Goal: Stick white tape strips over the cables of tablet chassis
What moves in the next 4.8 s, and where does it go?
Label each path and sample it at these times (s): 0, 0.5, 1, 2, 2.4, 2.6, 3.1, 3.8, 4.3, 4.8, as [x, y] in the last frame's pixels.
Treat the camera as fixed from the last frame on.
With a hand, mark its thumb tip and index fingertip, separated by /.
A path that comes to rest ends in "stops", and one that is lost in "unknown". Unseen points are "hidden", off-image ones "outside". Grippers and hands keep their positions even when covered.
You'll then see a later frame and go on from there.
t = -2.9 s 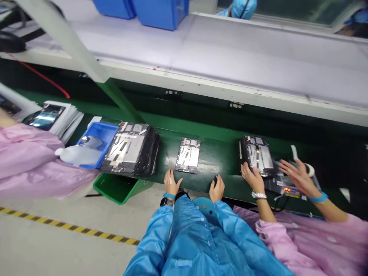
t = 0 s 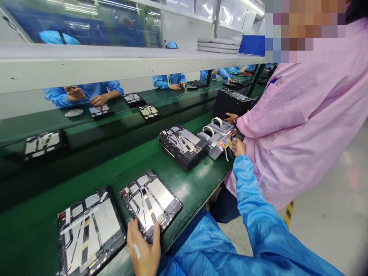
white tape strip: [233, 141] [235, 144] [237, 147] [137, 241] [142, 232] [143, 233] [152, 173] [146, 180] [143, 177] [151, 163]
white tape strip: [137, 251] [136, 250] [136, 255] [110, 248] [112, 251] [110, 252] [131, 221] [122, 194] [116, 193] [116, 196]
left hand: [157, 226]/[134, 217] [156, 226]/[133, 218] [155, 225]/[133, 219] [134, 214]/[133, 212] [133, 214]/[125, 212] [133, 214]/[127, 212] [145, 211]/[145, 200] [147, 180]/[146, 185] [142, 180]/[142, 186] [140, 182]/[142, 178]

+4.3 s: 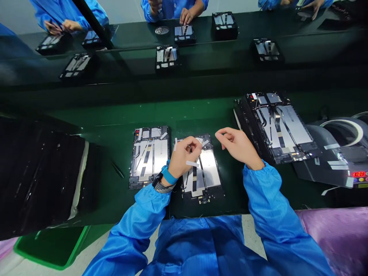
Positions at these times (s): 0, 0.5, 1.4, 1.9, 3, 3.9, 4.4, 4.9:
white tape strip: [205, 143] [220, 131] [212, 133] [213, 132] [211, 130] [209, 130] [211, 129] [209, 144]
white tape strip: [191, 163] [190, 163] [201, 166] [207, 168] [207, 162] hidden hidden [200, 145]
white tape strip: [176, 143] [175, 145] [194, 158] [199, 154] [195, 145] [196, 158] [196, 158] [192, 154]
left hand: [203, 146]/[200, 151] [200, 145]/[201, 140] [202, 154]/[210, 143] [210, 150]/[209, 145] [205, 147]/[206, 144] [199, 154]/[208, 147] [200, 154]/[208, 147] [196, 152]/[207, 145]
right hand: [213, 136]/[214, 140] [221, 132]/[222, 135] [211, 143]/[216, 135] [211, 144]/[217, 134] [207, 142]/[213, 132] [208, 145]/[211, 133] [208, 140]/[214, 132] [205, 146]/[211, 146]

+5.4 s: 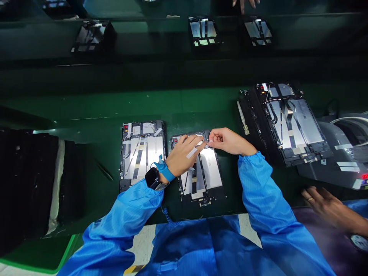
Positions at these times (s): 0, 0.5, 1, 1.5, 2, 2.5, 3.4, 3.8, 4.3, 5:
right hand: [204, 145]/[212, 144] [206, 145]/[212, 144] [207, 141]/[211, 144] [208, 147]/[211, 143] [209, 144]/[214, 142] [207, 146]/[210, 145] [208, 146]/[211, 144] [209, 146]/[211, 143] [210, 140]/[214, 141] [208, 139]/[212, 141]

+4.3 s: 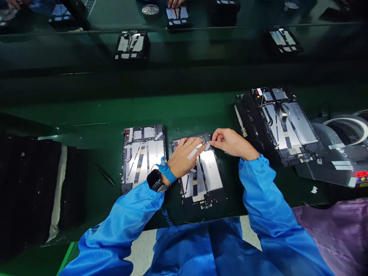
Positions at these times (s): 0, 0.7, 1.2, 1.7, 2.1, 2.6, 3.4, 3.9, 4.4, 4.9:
white tape strip: [199, 146] [199, 146] [199, 146] [200, 145] [200, 145] [199, 146] [199, 144] [200, 143] [200, 143] [189, 157]
white tape strip: [192, 153] [192, 154] [192, 154] [192, 154] [192, 154] [192, 155] [192, 150] [192, 147] [192, 147] [158, 153]
left hand: [193, 152]/[206, 146] [193, 153]/[207, 146] [193, 153]/[207, 146] [193, 154]/[207, 146] [193, 153]/[207, 146] [193, 154]/[207, 146] [194, 153]/[206, 146] [194, 153]/[206, 146] [196, 152]/[207, 146] [188, 158]/[185, 161]
right hand: [210, 143]/[214, 143] [208, 142]/[212, 143] [208, 143]/[211, 145] [208, 143]/[211, 144] [208, 143]/[211, 144] [210, 138]/[213, 138] [207, 158]/[205, 150] [202, 161]/[203, 162] [215, 167]/[216, 168] [192, 158]/[200, 159]

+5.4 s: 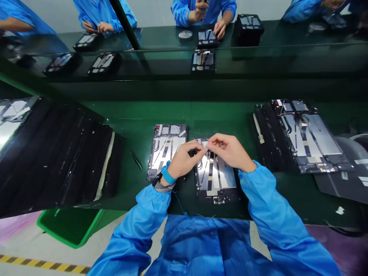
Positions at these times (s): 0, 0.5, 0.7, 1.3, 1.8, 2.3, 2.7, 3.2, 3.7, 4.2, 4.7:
white tape strip: [205, 147] [212, 146] [198, 140] [199, 141] [198, 140] [199, 141] [198, 140] [199, 136] [198, 138] [198, 139] [196, 141]
left hand: [207, 150]/[205, 155] [196, 152]/[196, 147] [199, 152]/[197, 150] [197, 149]/[196, 152] [197, 150]/[197, 152] [198, 149]/[197, 151] [197, 149]/[195, 146] [196, 149]/[192, 142] [194, 152]/[193, 145] stops
right hand: [206, 145]/[208, 147] [209, 150]/[211, 146] [205, 153]/[200, 141] [202, 149]/[197, 140] [202, 148]/[198, 139] [204, 147]/[198, 140] [203, 148]/[198, 140] [202, 148]/[199, 137] [203, 148]/[198, 137] [202, 148]/[198, 139] [200, 146]/[196, 141]

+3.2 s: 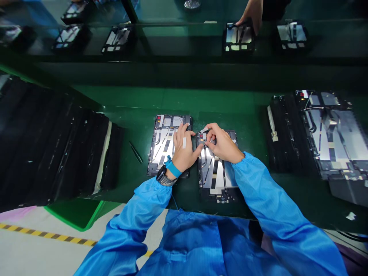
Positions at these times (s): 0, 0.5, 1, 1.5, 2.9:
white tape strip: [204, 130] [203, 132] [203, 133] [201, 136] [206, 139]
right hand: [207, 143]/[204, 131] [207, 143]/[203, 132] [206, 143]/[203, 133] [205, 141]/[201, 136] [204, 143]/[206, 143]

